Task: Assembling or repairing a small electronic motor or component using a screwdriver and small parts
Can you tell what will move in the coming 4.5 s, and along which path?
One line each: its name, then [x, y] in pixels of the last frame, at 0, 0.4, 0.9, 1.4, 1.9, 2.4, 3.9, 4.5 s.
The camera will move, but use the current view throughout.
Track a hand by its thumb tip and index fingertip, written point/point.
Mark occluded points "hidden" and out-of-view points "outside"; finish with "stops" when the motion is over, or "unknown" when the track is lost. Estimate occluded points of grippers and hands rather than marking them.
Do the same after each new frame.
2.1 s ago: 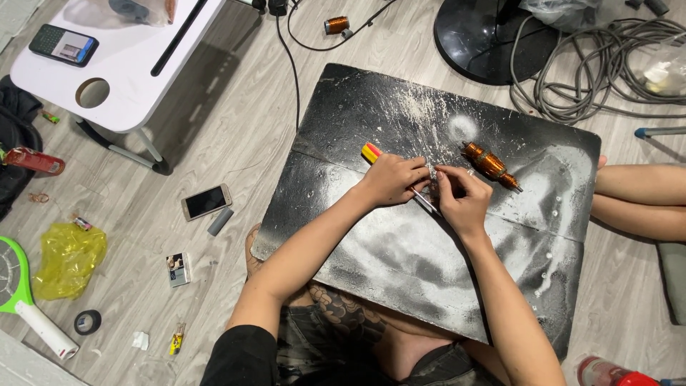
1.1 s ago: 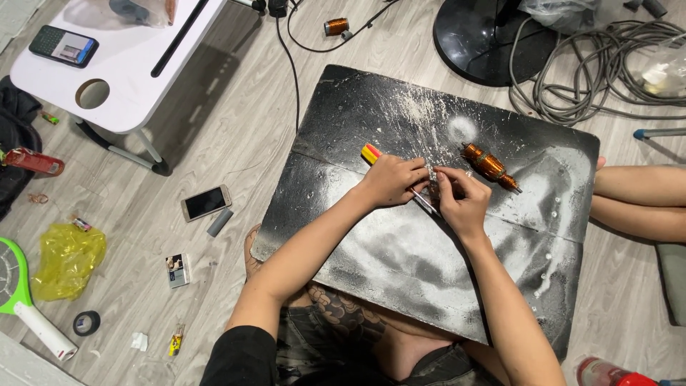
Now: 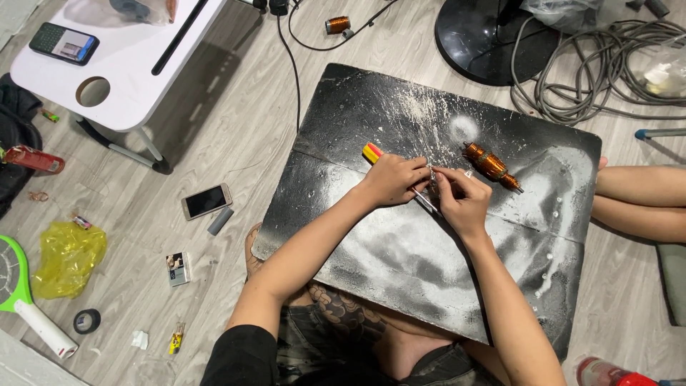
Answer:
right hand: [438, 172]/[432, 170] [437, 172]/[432, 169] [450, 167]/[445, 162] [442, 169]/[438, 165] [441, 171]/[436, 167] stops

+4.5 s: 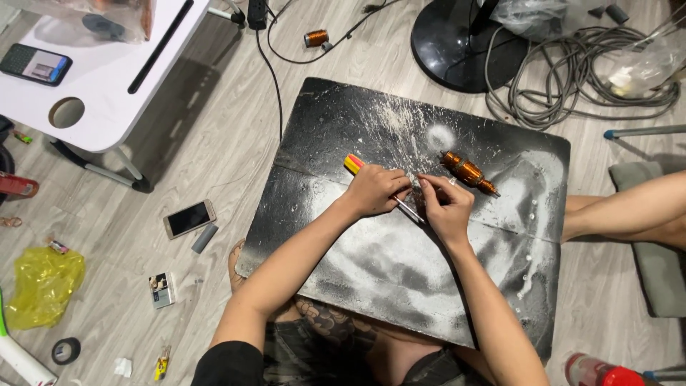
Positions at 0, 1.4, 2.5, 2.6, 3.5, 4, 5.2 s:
yellow and red screwdriver: [384, 191] [387, 191] [373, 189] [375, 182] [305, 135] [287, 180] [341, 241]
copper-wound motor armature: [468, 173] [468, 173] [468, 173] [468, 173] [464, 166] [485, 161] [508, 165]
small tangle of thin copper wire: [415, 184] [418, 190] [416, 184] [418, 183] [353, 146] hidden hidden
left hand: [405, 189]/[405, 186] [407, 190]/[405, 186] [399, 176]/[398, 178] [400, 173]/[397, 176] [316, 121]/[324, 134] [299, 187]/[309, 185] [473, 152]/[465, 143]
right hand: [421, 179]/[415, 175] [428, 177]/[424, 173] [437, 168]/[433, 164] [441, 166]/[435, 160] [461, 172]/[467, 154] [478, 160]/[490, 144] [509, 166]/[519, 152]

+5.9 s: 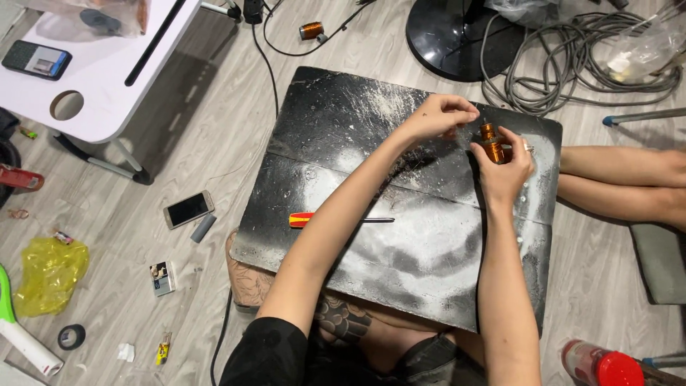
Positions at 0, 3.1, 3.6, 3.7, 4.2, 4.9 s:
yellow and red screwdriver: [339, 220] [339, 220] [339, 220] [346, 167] [402, 197] [404, 186]
left hand: [473, 116]/[475, 113] [133, 12]/[168, 10] [159, 23]/[246, 12] [175, 13]/[245, 17] [200, 61]/[268, 40] [389, 178]/[391, 168]
right hand: [470, 145]/[499, 128] [484, 150]/[501, 130] [429, 159]/[429, 160] [376, 181]/[383, 175] [435, 201]/[423, 182] [411, 195]/[401, 163]

